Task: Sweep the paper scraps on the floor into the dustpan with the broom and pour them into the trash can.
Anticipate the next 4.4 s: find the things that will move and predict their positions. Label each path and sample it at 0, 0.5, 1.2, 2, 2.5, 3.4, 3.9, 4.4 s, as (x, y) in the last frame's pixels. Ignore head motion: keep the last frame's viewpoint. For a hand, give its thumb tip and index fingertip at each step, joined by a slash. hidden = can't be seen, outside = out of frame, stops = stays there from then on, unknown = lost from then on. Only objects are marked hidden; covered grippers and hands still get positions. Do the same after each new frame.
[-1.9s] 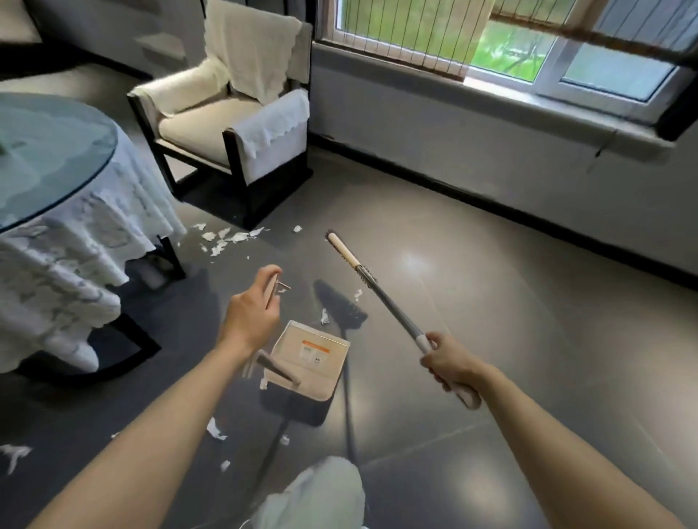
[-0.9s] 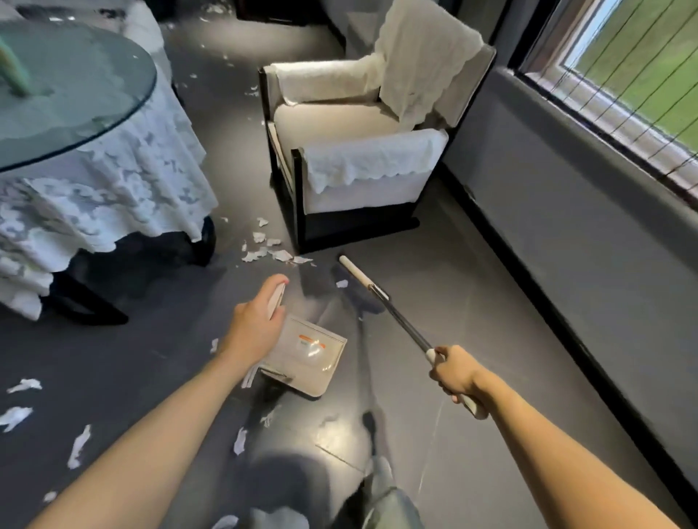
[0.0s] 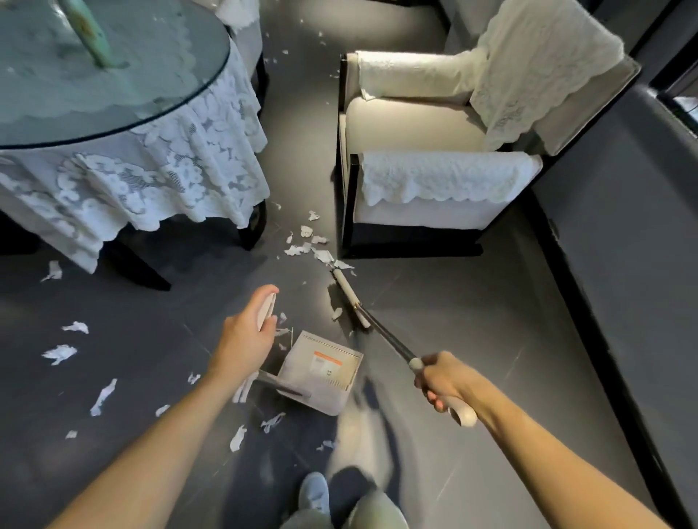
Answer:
long-handled broom: (382, 330) (337, 187) (313, 162) (317, 171) (301, 243) (332, 262) (272, 247) (294, 181)
beige long-handled dustpan: (318, 373) (284, 229) (276, 169) (254, 183) (202, 232) (180, 280) (166, 263) (175, 197)
pile of white paper scraps: (311, 245) (311, 245) (311, 245) (314, 255) (311, 265) (284, 307) stops
left hand: (271, 315)/(277, 289) (246, 203)/(243, 182) (245, 148)/(240, 132) (210, 163)/(203, 143) (155, 214)/(151, 191) (114, 269)/(107, 243) (116, 234)/(112, 206) (132, 190)/(130, 167)
right hand: (425, 378)/(414, 381) (360, 212)/(362, 219) (338, 174)/(340, 179) (347, 188)/(344, 189) (329, 272)/(325, 262) (359, 295)/(357, 295) (307, 279)/(298, 271) (300, 205)/(306, 210)

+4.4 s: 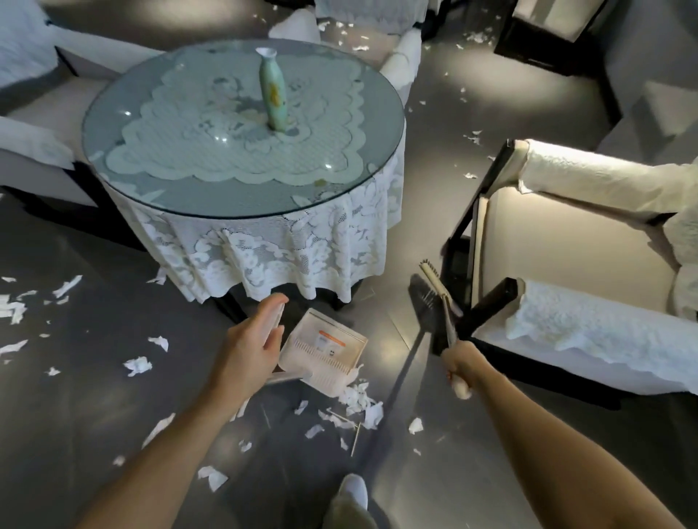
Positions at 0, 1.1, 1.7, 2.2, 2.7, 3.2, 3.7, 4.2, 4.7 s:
long-handled broom: (448, 321) outside outside outside outside outside outside outside outside
beige long-handled dustpan: (322, 351) outside outside outside outside outside outside outside outside
pile of white paper scraps: (358, 402) outside outside outside (249, 490) (249, 490) (249, 490) (222, 485) (219, 484)
left hand: (276, 331)/(283, 300) outside outside outside outside outside outside outside outside
right hand: (451, 361)/(452, 361) outside outside outside outside outside outside outside outside

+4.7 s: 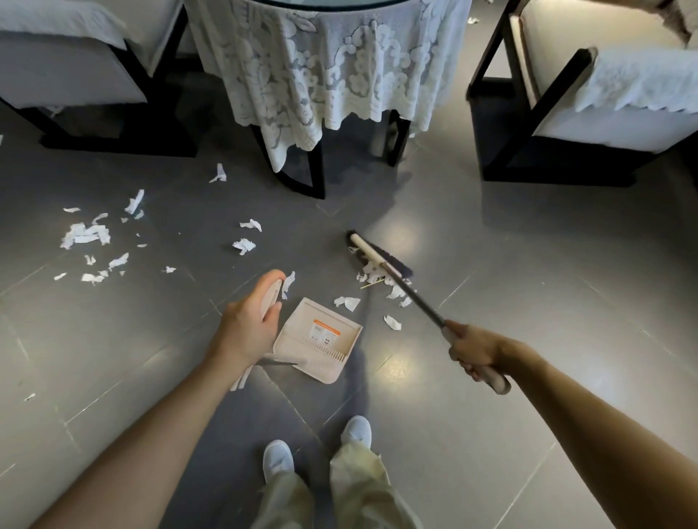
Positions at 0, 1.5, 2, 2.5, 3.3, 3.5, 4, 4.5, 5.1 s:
long-handled broom: (413, 296) (362, 347) (426, 332) (373, 394) (294, 347) (253, 351) (112, 429) (215, 439) (94, 489)
beige long-handled dustpan: (317, 340) (292, 356) (298, 375) (310, 376) (163, 446) (107, 446) (58, 433) (65, 491) (24, 491)
pile of white paper scraps: (380, 277) (314, 337) (319, 348) (325, 339) (232, 371) (207, 376) (210, 372) (208, 387) (211, 398)
left hand: (276, 301)/(284, 270) (266, 302)/(272, 274) (281, 330)/(295, 305) (297, 312)/(313, 284) (84, 415)/(87, 376) (43, 417)/(50, 381) (29, 377)/(37, 347) (42, 437)/(57, 408) (6, 422)/(32, 384)
right hand: (458, 351)/(440, 325) (433, 413)/(407, 375) (459, 393)/(447, 376) (427, 460)/(407, 428) (337, 402)/(331, 374) (280, 404)/(286, 385) (149, 495)/(147, 462) (231, 523)/(237, 502) outside

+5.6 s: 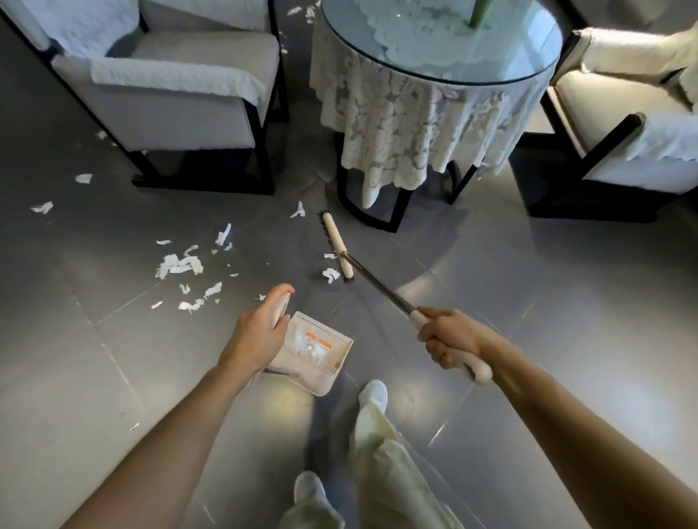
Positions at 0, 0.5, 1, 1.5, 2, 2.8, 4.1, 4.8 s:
long-handled broom: (381, 287) (359, 211) (334, 240) (305, 170) (285, 160) (256, 200) (158, 168) (121, 183)
beige long-handled dustpan: (310, 352) (300, 260) (290, 261) (244, 255) (221, 233) (197, 260) (99, 295) (84, 277)
pile of white paper scraps: (311, 346) (300, 254) (272, 252) (242, 249) (217, 228) (194, 254) (95, 289) (79, 272)
twisted white paper scrap: (299, 210) (299, 210) (299, 210) (299, 210) (261, 153) (196, 229) hidden hidden
left hand: (287, 315)/(293, 289) (268, 239)/(269, 220) (264, 233)/(264, 213) (199, 250)/(196, 228) (170, 246)/(162, 228) (148, 267)/(139, 251) (30, 316)/(21, 298) (14, 310)/(3, 291)
right hand: (420, 337)/(408, 312) (390, 236)/(383, 237) (388, 247)/(374, 250) (335, 188)/(330, 192) (313, 171)/(309, 169) (294, 205)/(294, 217) (199, 184)/(194, 188) (169, 180)/(165, 189)

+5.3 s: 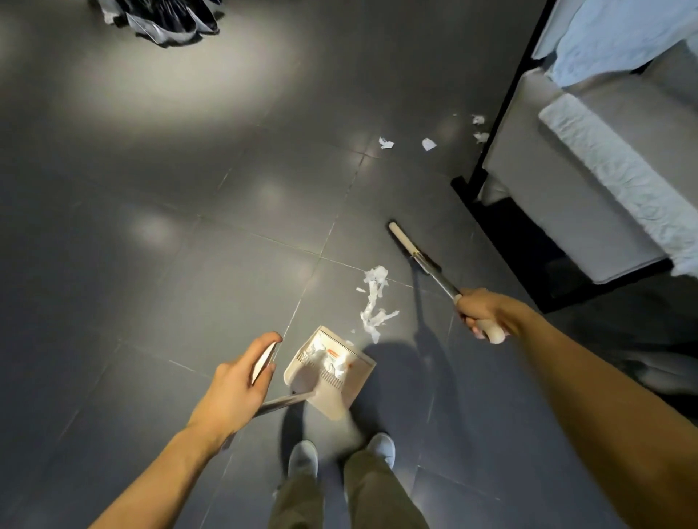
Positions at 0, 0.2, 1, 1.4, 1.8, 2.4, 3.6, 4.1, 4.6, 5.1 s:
long-handled broom: (438, 278) (420, 309) (365, 395) (218, 446) (143, 479) outside (62, 512) outside outside outside
beige long-handled dustpan: (328, 371) (330, 368) (263, 430) outside outside outside outside outside outside outside
pile of white paper scraps: (330, 360) (333, 356) (268, 414) (79, 519) outside (25, 528) outside outside outside outside
pile of white paper scraps: (375, 297) (373, 301) (314, 363) (230, 410) (181, 426) (194, 424) (179, 417) (166, 415) (203, 433) (255, 507)
left hand: (274, 361)/(285, 339) (283, 344)/(293, 321) (196, 399)/(204, 369) outside/(12, 482) outside outside outside outside outside/(15, 491) outside
right hand: (468, 311)/(457, 318) (462, 351)/(455, 355) (454, 478)/(429, 416) outside/(253, 487) outside outside outside outside outside outside

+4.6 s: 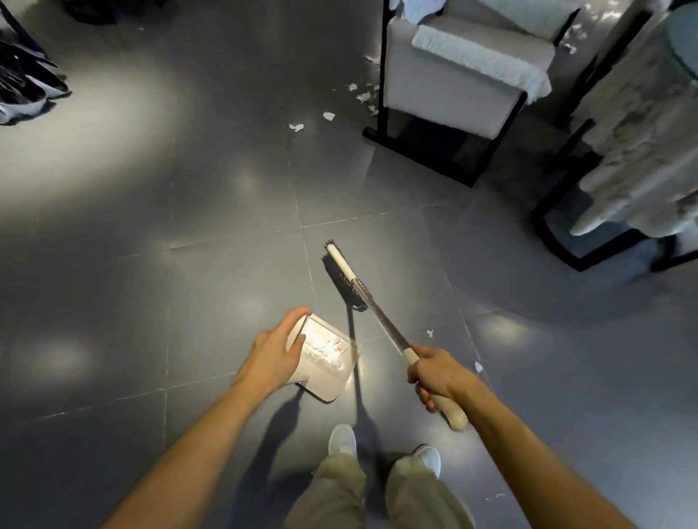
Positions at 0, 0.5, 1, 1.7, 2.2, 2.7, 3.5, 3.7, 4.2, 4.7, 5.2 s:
long-handled broom: (382, 317) (557, 408) (512, 385) (498, 362) (379, 369) (300, 355) (208, 364) (193, 363) (255, 259) (304, 110) (273, 14)
beige long-handled dustpan: (323, 358) (435, 371) (464, 367) (396, 374) (228, 409) (170, 386) (145, 366) (144, 367) (197, 286) (246, 153) (238, 31)
pile of white paper scraps: (325, 347) (439, 359) (467, 357) (398, 363) (232, 394) (177, 373) (148, 348) (145, 351) (196, 276) (245, 146) (238, 25)
pile of white paper scraps: (328, 349) (442, 364) (470, 362) (402, 367) (235, 398) (181, 376) (151, 352) (148, 355) (199, 278) (249, 148) (240, 26)
left hand: (301, 333)/(310, 312) (413, 332)/(430, 319) (456, 313)/(473, 301) (358, 340)/(362, 317) (178, 375)/(189, 351) (122, 349)/(135, 327) (127, 315)/(144, 294) (124, 316)/(139, 296) (158, 259)/(166, 238) (189, 124)/(191, 104) (200, 2)/outside
right hand: (411, 373)/(403, 359) (569, 480)/(556, 462) (532, 443)/(518, 428) (597, 434)/(559, 389) (407, 432)/(401, 430) (313, 399)/(305, 400) (229, 398)/(231, 393) (222, 401)/(223, 393) (301, 316)/(301, 281) (345, 149)/(335, 132) (293, 39)/(291, 39)

